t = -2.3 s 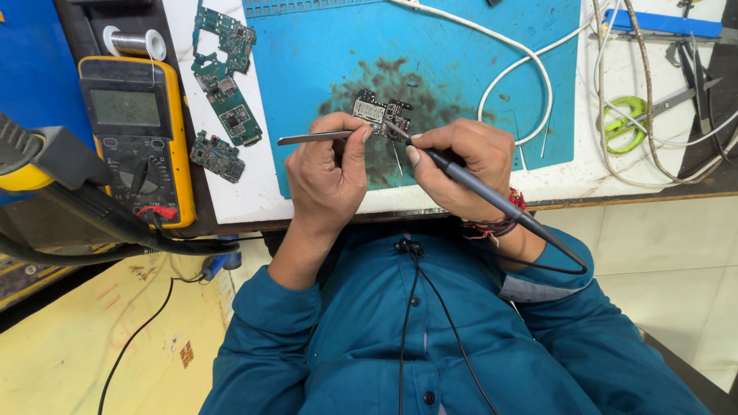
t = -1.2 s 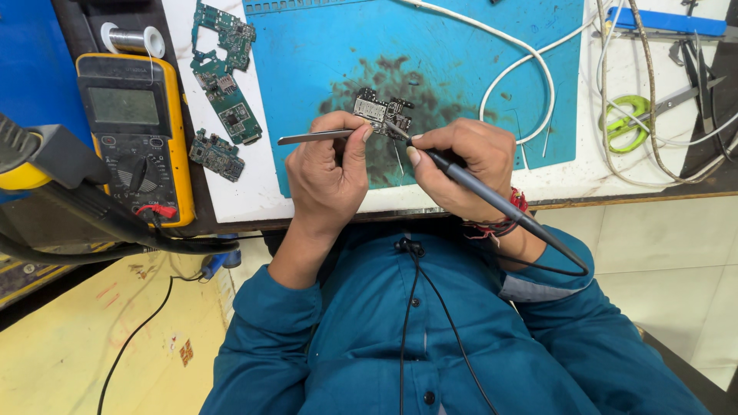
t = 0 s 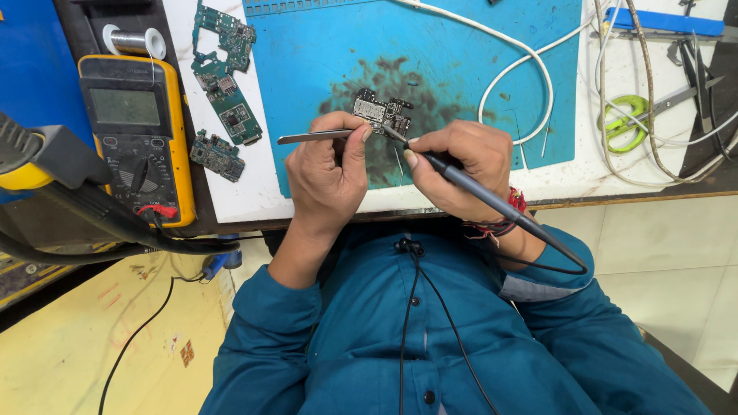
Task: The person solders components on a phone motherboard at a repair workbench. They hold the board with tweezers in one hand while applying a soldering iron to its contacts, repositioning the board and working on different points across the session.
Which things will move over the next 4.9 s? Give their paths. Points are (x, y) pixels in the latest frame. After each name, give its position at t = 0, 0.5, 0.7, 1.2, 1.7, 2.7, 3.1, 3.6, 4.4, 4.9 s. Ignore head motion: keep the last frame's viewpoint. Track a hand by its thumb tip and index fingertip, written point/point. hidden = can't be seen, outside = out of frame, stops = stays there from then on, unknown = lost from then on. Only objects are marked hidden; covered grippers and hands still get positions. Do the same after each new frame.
grey soldering iron: (473, 188) (473, 188) (474, 183) (475, 185) (476, 185) (480, 186) (480, 185) (423, 158) (473, 164) (474, 172)
left hand: (366, 125)/(357, 125) (366, 125)/(357, 125) (365, 124)/(356, 125) (365, 126)/(357, 124) (365, 126)/(357, 124) (364, 125)/(356, 124) (365, 124)/(356, 125) (366, 117)/(356, 113) stops
right hand: (412, 154)/(417, 145) (413, 152)/(418, 143) (414, 149)/(419, 140) (417, 149)/(423, 141) (417, 149)/(423, 143) (420, 148)/(428, 143) (422, 148)/(428, 144) (389, 138)/(404, 85) (423, 118)/(437, 101) (421, 127)/(434, 118)

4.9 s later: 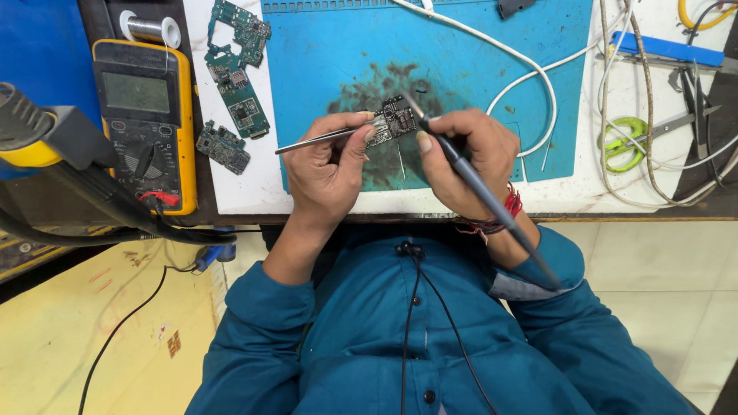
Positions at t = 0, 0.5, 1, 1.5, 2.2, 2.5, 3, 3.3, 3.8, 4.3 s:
grey soldering iron: (474, 181) (488, 164) (496, 174) (488, 177) stops
right hand: (425, 133)/(438, 125) (422, 131)/(439, 117) (433, 134)/(439, 138) (423, 139)/(432, 141) stops

